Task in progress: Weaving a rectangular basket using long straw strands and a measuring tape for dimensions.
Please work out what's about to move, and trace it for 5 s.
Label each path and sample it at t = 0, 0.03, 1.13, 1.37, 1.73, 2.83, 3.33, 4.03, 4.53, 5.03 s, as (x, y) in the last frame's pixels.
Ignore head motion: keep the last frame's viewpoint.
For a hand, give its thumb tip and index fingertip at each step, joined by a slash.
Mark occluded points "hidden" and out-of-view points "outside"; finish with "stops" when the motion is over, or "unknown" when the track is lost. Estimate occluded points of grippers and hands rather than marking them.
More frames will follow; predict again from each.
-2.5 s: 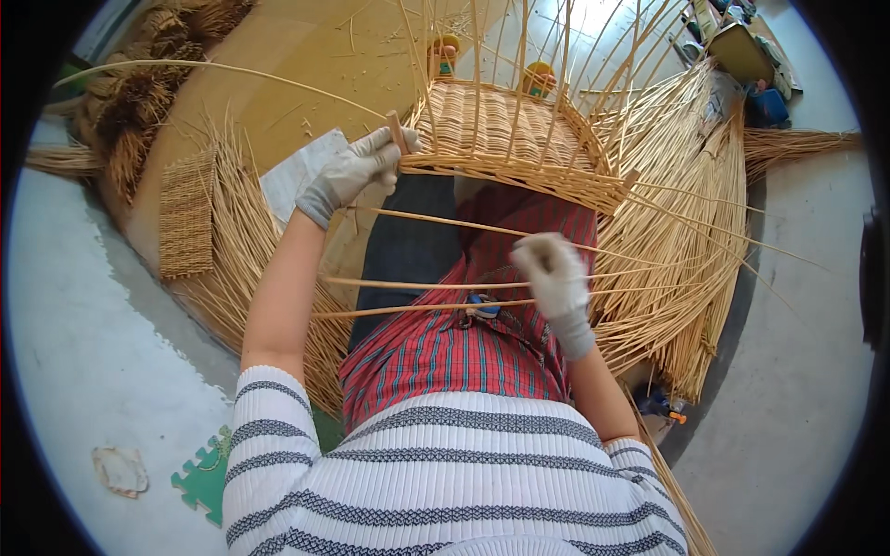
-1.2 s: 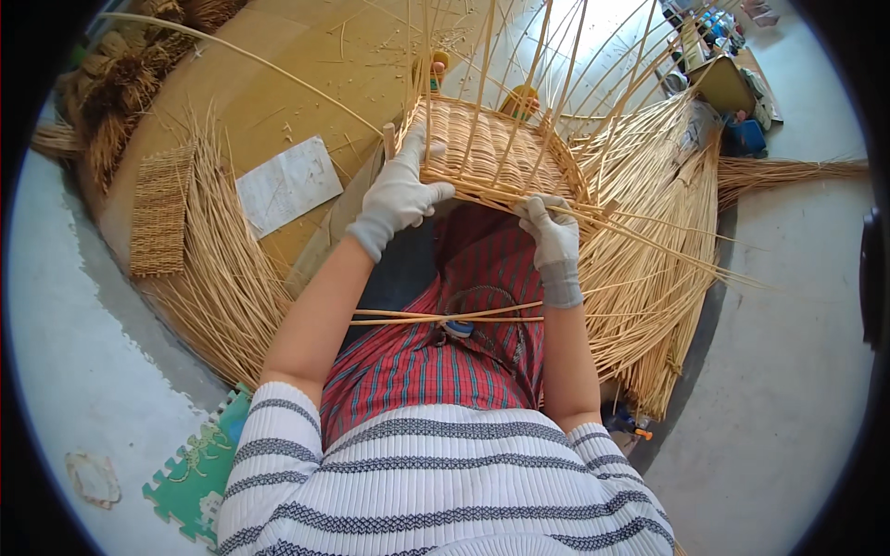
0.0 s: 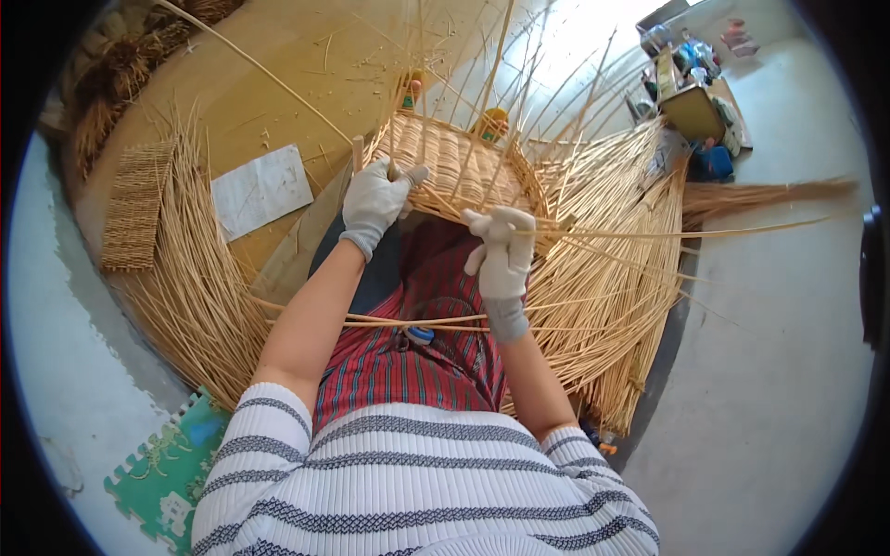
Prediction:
rectangular woven basket: (452, 170) (453, 171) (451, 173) (454, 176) (461, 178) (463, 176) (463, 176) (474, 172) (473, 163) (462, 164)
long straw strand: (570, 234) (569, 232) (585, 246) (588, 245) (588, 231) hidden hidden hidden hidden hidden
long straw strand: (445, 320) (445, 320) (445, 320) (445, 320) (445, 320) (437, 244) (462, 278) (332, 394) (379, 389) (430, 352)
left hand: (426, 171)/(403, 187) (423, 171)/(402, 186) (463, 186)/(453, 194) (478, 186)/(442, 198) (508, 201)/(501, 205) (316, 236)/(328, 228) (295, 198)/(292, 183) (385, 185)/(377, 149) (365, 128)/(387, 137) (350, 114)/(366, 159)
right hand: (516, 210)/(517, 202) (515, 210)/(516, 202) (559, 204)/(566, 190) (530, 234)/(526, 225) (583, 212)/(588, 211) (450, 281)/(457, 259) (435, 249)/(428, 223) (320, 270)/(319, 240) (340, 277)/(346, 251) (378, 247)/(397, 265)

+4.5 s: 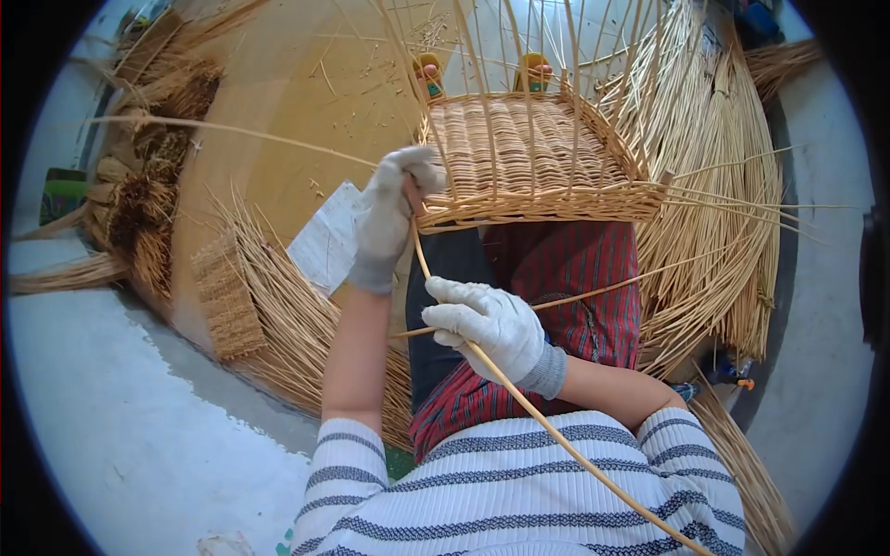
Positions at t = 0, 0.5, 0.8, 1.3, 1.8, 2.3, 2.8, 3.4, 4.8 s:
rectangular woven basket: (528, 160) (520, 165) (507, 172) (511, 164) (531, 163) (517, 167) stops
long straw strand: (515, 392) (552, 340) (586, 184) (603, 172) (394, 93) (611, 162) (651, 175) (649, 172) (660, 180)
left hand: (393, 171)/(423, 164) (370, 162)/(414, 195) (354, 171)/(414, 198) (450, 210)/(436, 203) (444, 195)/(430, 207) (447, 182)/(425, 199) (404, 174)/(420, 196) (480, 175)/(463, 169) (522, 166)/(509, 160)
right hand: (437, 340)/(431, 319) (465, 292)/(491, 307) (506, 200)/(521, 198) (509, 195)/(524, 187) (389, 139)/(339, 88) (570, 166)/(555, 163) (611, 178)/(610, 170) (618, 178)/(619, 169) (643, 190)/(648, 180)

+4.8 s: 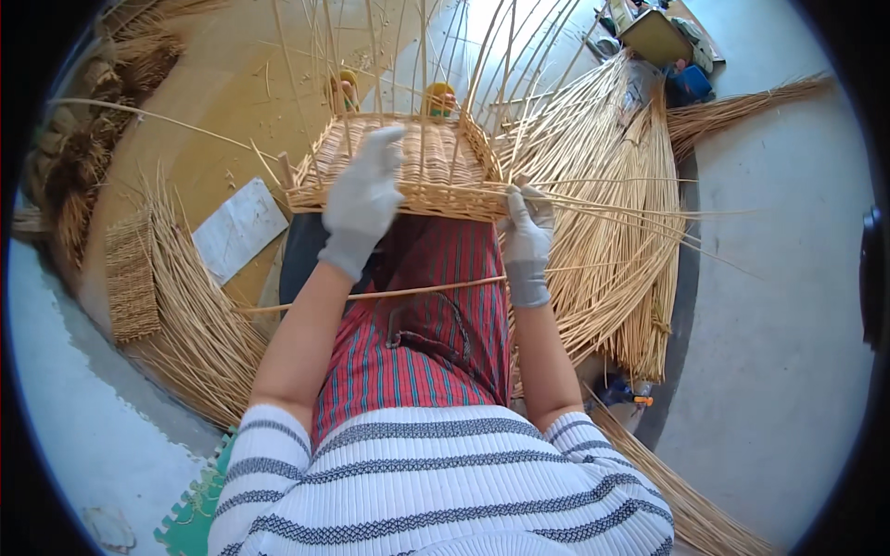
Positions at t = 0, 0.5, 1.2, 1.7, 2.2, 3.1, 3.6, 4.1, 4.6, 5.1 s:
small blue and white tape measure: hidden hidden hidden hidden hidden (419, 272) (556, 179) (549, 184) (547, 185) (476, 337)
left hand: (400, 157)/(392, 156) (432, 177)/(425, 184) (492, 179)/(481, 186) (406, 334)/(408, 336) (350, 275)/(382, 275) (402, 275)/(397, 264) (289, 154)/(293, 145) (279, 164)/(287, 153) (271, 163)/(277, 153) (473, 217)/(490, 169)
right hand: (514, 193)/(522, 185) (535, 174)/(547, 154) (530, 153)/(553, 126) (387, 248)/(383, 245) (364, 260)/(366, 251) (393, 295)/(415, 268) (534, 172)/(537, 169) (532, 177)/(531, 174) (531, 181)/(530, 181) (517, 246)/(516, 219)

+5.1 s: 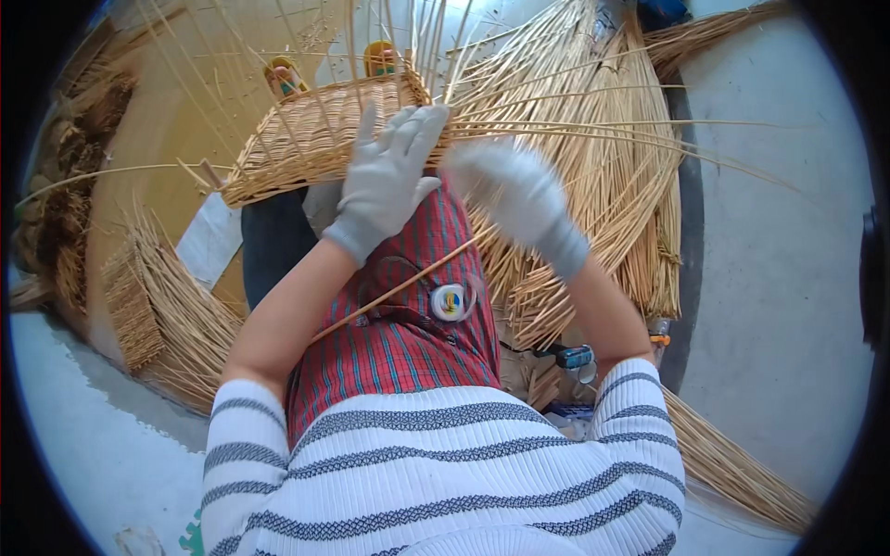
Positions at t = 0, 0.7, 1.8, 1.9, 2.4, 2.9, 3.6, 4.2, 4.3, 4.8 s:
rectangular woven basket: (334, 139) (335, 141) (327, 142) (339, 139) (347, 138) (348, 134) (289, 151) (334, 120) stops
left hand: (420, 165)/(422, 110) (440, 169)/(441, 103) (437, 138)/(433, 116) (396, 121)/(402, 110) (492, 52)/(486, 26) (231, 175)/(216, 152) (389, 246)/(379, 162) (369, 156)/(383, 121) (379, 157)/(396, 122) (375, 133)/(390, 118)
right hand: (468, 187)/(462, 157) (525, 112)/(519, 102) (397, 130)/(380, 96) (427, 88)/(444, 67) (442, 112)/(465, 110) (436, 102)/(464, 114) (353, 195)/(351, 165) (481, 112)/(455, 94) (480, 107)/(458, 90) (459, 123)/(444, 101)

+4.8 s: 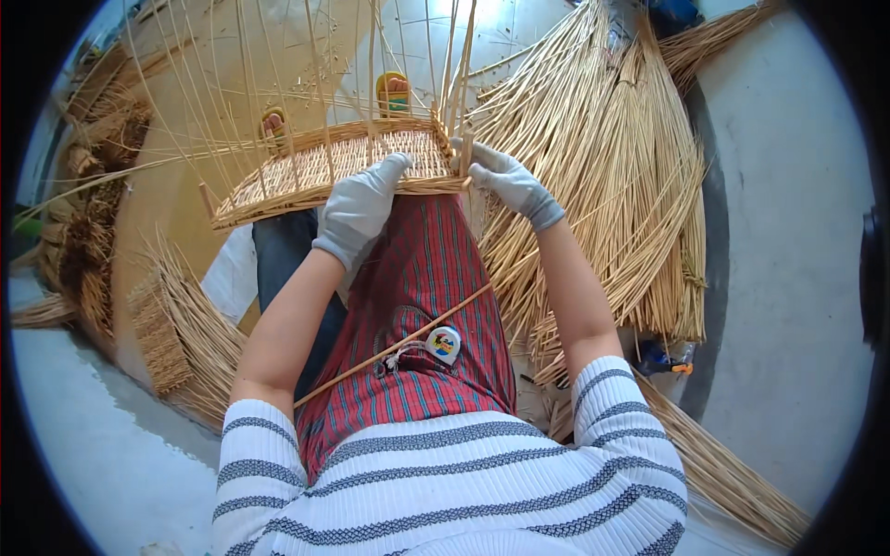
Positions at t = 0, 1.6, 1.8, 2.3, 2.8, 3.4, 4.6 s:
left hand: (387, 182)/(402, 164) (407, 188)/(448, 159) (395, 197)/(408, 159) (422, 161)/(430, 142) (407, 186)/(424, 139) (409, 181)/(433, 159) (365, 142)/(393, 125)
right hand: (471, 168)/(457, 142) (456, 187)/(453, 166) (453, 183)/(452, 162) (448, 174)/(452, 159) (477, 150)/(457, 150) (459, 185)/(466, 143) (463, 186)/(444, 168)

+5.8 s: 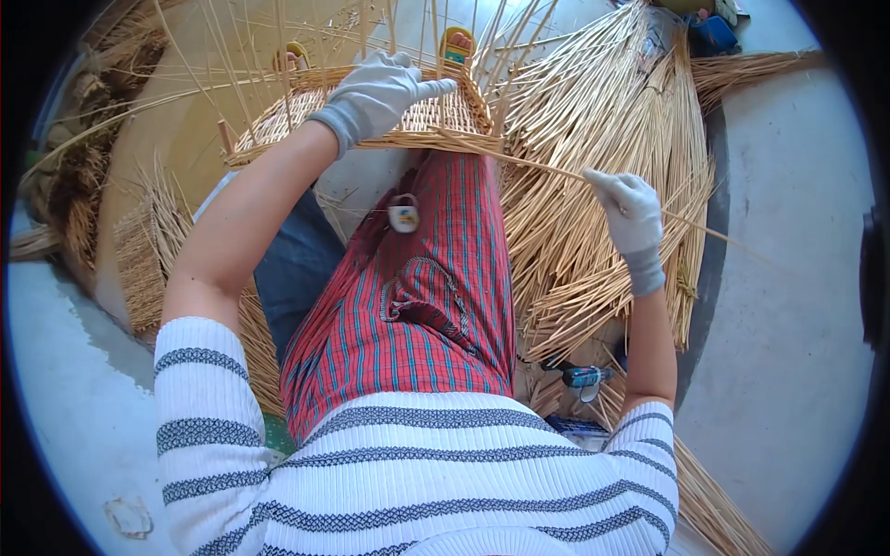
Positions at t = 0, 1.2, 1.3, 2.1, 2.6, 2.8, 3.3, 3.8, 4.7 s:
long straw strand: (584, 178) (516, 134) (514, 131) (537, 127) (529, 131) (530, 134) (556, 133) (570, 137) (372, 127)
left hand: (401, 89)/(447, 78) (457, 138)/(456, 121) (446, 149)/(453, 124) (482, 153)/(486, 108) (480, 156)/(479, 119) (484, 160)/(488, 108) (477, 155)/(489, 108) (473, 150)/(492, 110) (398, 113)/(400, 101)
right hand: (592, 184)/(584, 171) (524, 129)/(516, 122) (514, 144)/(509, 128) (510, 121)/(507, 105) (499, 125)/(491, 107) (493, 142)/(492, 117) (572, 139)/(557, 130) (590, 144)/(541, 152) (457, 138)/(477, 122)

